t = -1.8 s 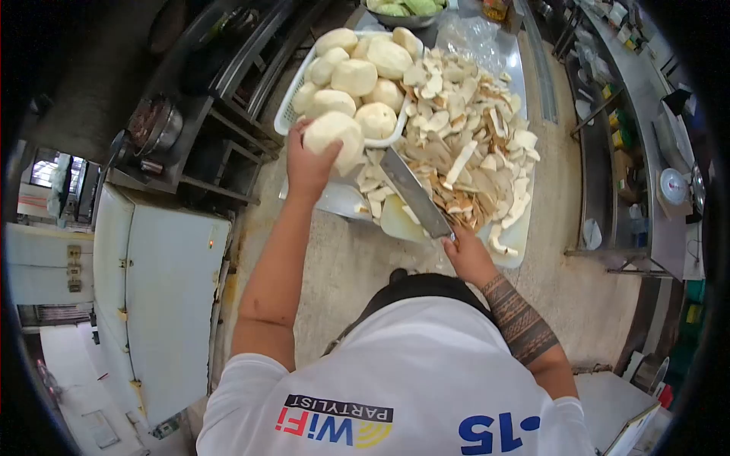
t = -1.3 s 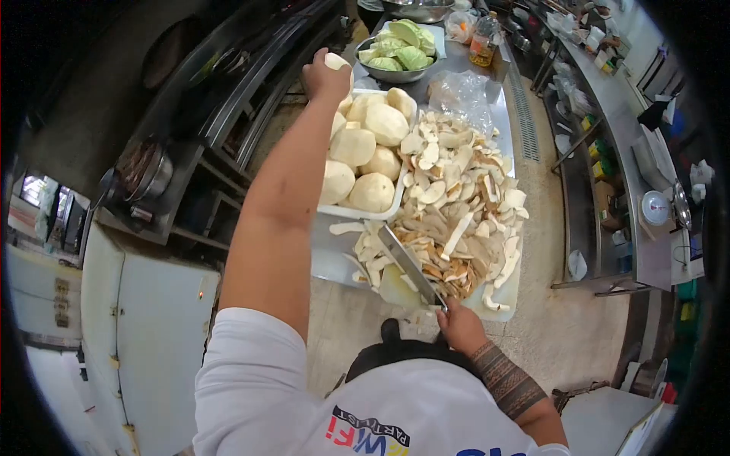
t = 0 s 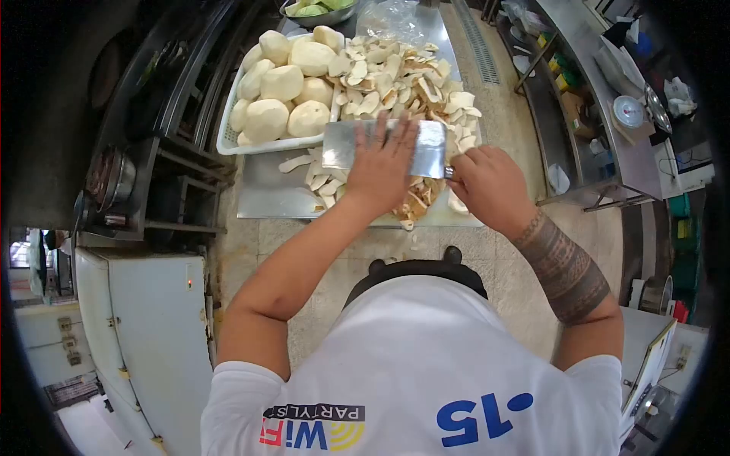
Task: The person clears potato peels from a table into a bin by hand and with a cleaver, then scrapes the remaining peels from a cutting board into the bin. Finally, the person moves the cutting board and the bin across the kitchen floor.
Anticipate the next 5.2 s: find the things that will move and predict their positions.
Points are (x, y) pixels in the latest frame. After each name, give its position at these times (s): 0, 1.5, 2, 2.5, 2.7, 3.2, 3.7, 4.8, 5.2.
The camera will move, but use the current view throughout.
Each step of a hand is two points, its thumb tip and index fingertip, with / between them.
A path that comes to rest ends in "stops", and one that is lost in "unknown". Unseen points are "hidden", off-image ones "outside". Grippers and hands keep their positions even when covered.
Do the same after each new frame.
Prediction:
steel cleaver with wooden handle: (390, 149) (555, 56) (539, 11) outside outside outside outside outside outside
left hand: (407, 174)/(411, 124) (519, 35)/(510, 24) outside outside outside outside outside outside outside
right hand: (457, 184)/(463, 173) (566, 76)/(566, 77) (548, 24)/(546, 24) outside outside outside outside outside outside

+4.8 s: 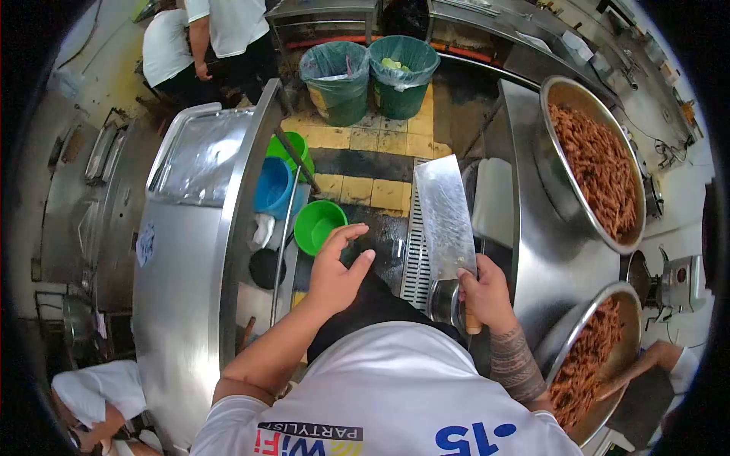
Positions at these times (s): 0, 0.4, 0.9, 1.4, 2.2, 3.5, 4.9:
steel cleaver with wooden handle: (446, 221) (444, 114) (455, 74) (456, 61) (409, 87) (327, 53) (335, 164)
green lined bin with vegetable scraps: (401, 75) (401, 75) (401, 75) (401, 75) (398, 72) outside outside
left hand: (369, 255)/(364, 230) (388, 105)/(388, 94) (409, 60)/(409, 60) (404, 66)/(402, 73) (399, 84)/(399, 89) (399, 98)/(404, 104) (474, 168)/(470, 196)
right hand: (460, 271)/(458, 271) (455, 145)/(453, 145) (461, 88)/(460, 90) (460, 67)/(460, 68) (393, 81)/(394, 81) (318, 32)/(319, 39) (354, 117)/(349, 135)

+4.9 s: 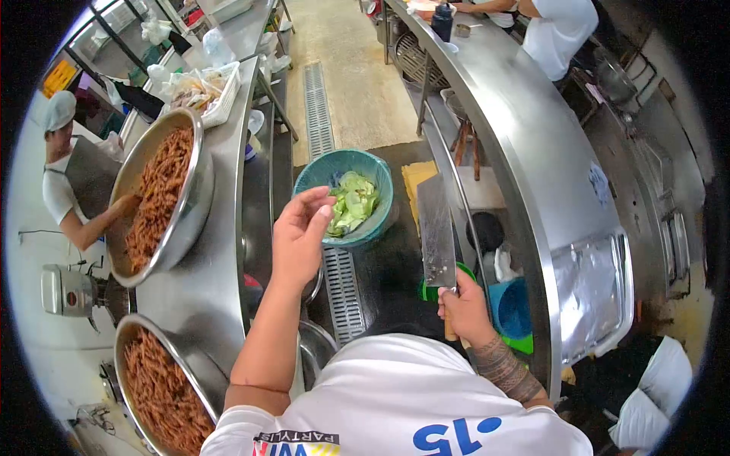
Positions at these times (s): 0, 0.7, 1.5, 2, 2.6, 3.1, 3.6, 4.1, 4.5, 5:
steel cleaver with wooden handle: (437, 234) (406, 81) (354, 0) outside outside outside outside outside outside outside
left hand: (326, 206)/(326, 189) (296, 48)/(298, 46) outside outside outside outside outside outside outside outside
right hand: (440, 290)/(437, 272) (416, 104)/(414, 97) (356, 8)/(359, 6) outside outside outside outside outside outside outside

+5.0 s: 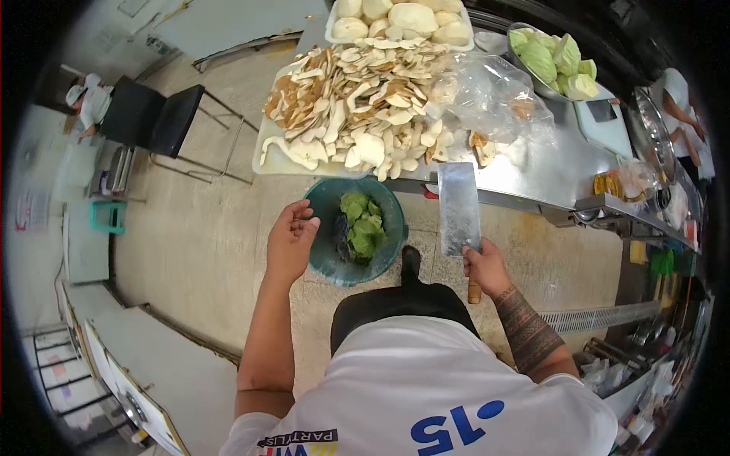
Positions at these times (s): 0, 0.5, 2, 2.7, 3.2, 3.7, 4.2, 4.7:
steel cleaver with wooden handle: (459, 212) (495, 249) (491, 146) (467, 128) (461, 105) (451, 117) (494, 124) (472, 163)
bunch of potato peels: hidden hidden (417, 77) (417, 77) (416, 79) (416, 79) (455, 74) (409, 106)
left hand: (316, 221)/(307, 203) (409, 146)/(411, 115) (417, 75)/(393, 49) (431, 78)/(397, 39) unknown
right hand: (465, 250)/(465, 250) (486, 287)/(488, 288) (502, 178)/(502, 180) (474, 154)/(472, 155) (457, 121)/(459, 125) (449, 124)/(450, 123) (482, 131)/(482, 127) (463, 174)/(461, 165)

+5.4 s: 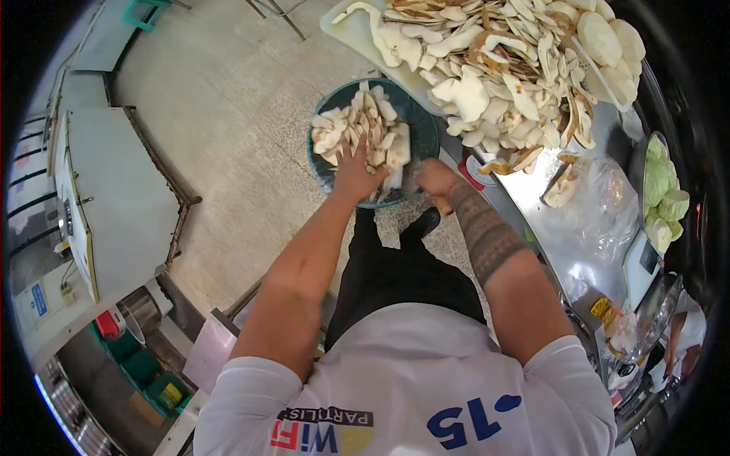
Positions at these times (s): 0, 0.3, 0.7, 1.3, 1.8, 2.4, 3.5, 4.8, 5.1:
steel cleaver with wooden handle: (406, 165) (416, 151) (524, 200) (536, 255) (539, 176) (526, 161) (549, 207) (418, 147) (512, 229)
bunch of potato peels: (360, 128) (377, 147) (377, 147) (377, 147) (377, 147) (377, 147) hidden hidden hidden
bunch of potato peels: hidden hidden hidden (541, 125) (541, 125) (541, 112) (563, 130) (377, 148) (377, 148)
left hand: (388, 168)/(363, 131) (343, 161)/(325, 134) (360, 105)/(349, 73) (458, 134)/(469, 93) (507, 127)/(528, 69) (538, 129)/(557, 66) (585, 148)/(592, 82) (334, 157)/(317, 133) (362, 141)/(362, 100)
right hand: (417, 186)/(421, 186) (442, 190)/(442, 185) (504, 259)/(509, 252) (509, 278)/(508, 278) (516, 179)/(517, 183) (512, 159)/(511, 158) (557, 164)/(559, 160) (443, 208)/(450, 199) (487, 272)/(489, 268)

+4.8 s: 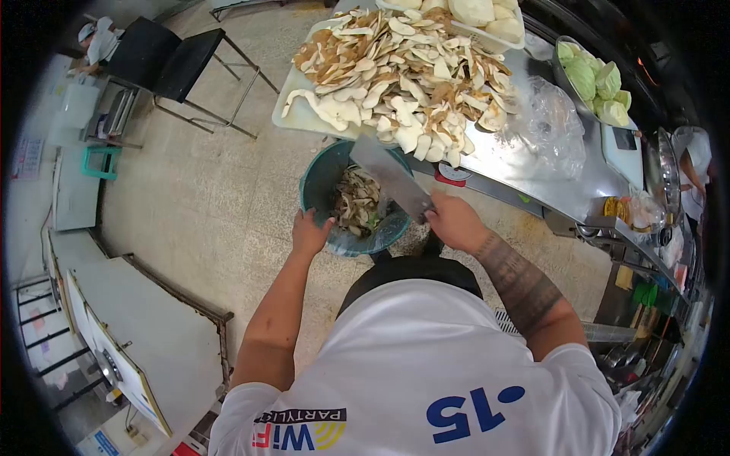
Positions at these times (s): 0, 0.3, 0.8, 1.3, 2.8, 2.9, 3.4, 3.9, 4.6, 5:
steel cleaver with wooden handle: (391, 178) (492, 196) (466, 160) (459, 119) (448, 108) (452, 114) (487, 126) (363, 163) (474, 164) (444, 175)
bunch of potato peels: hidden (421, 128) (441, 129) (437, 96) (425, 78) (432, 79) (463, 81) (342, 170) (363, 184) (363, 184)
left hand: (335, 220)/(312, 209) (350, 196)/(334, 166) (430, 152)/(440, 103) (458, 119)/(453, 68) (449, 88)/(442, 44) (454, 90)/(448, 47) (488, 98)/(480, 44) (369, 200)/(335, 170) (356, 140)/(343, 112) (400, 113)/(402, 86)
right hand: (432, 210)/(434, 201) (493, 237)/(493, 235) (456, 189)/(457, 190) (440, 137)/(441, 137) (438, 113)/(440, 115) (441, 116)/(442, 119) (474, 126)/(475, 130) (398, 198)/(403, 189) (480, 202)/(481, 199) (455, 213)/(456, 213)

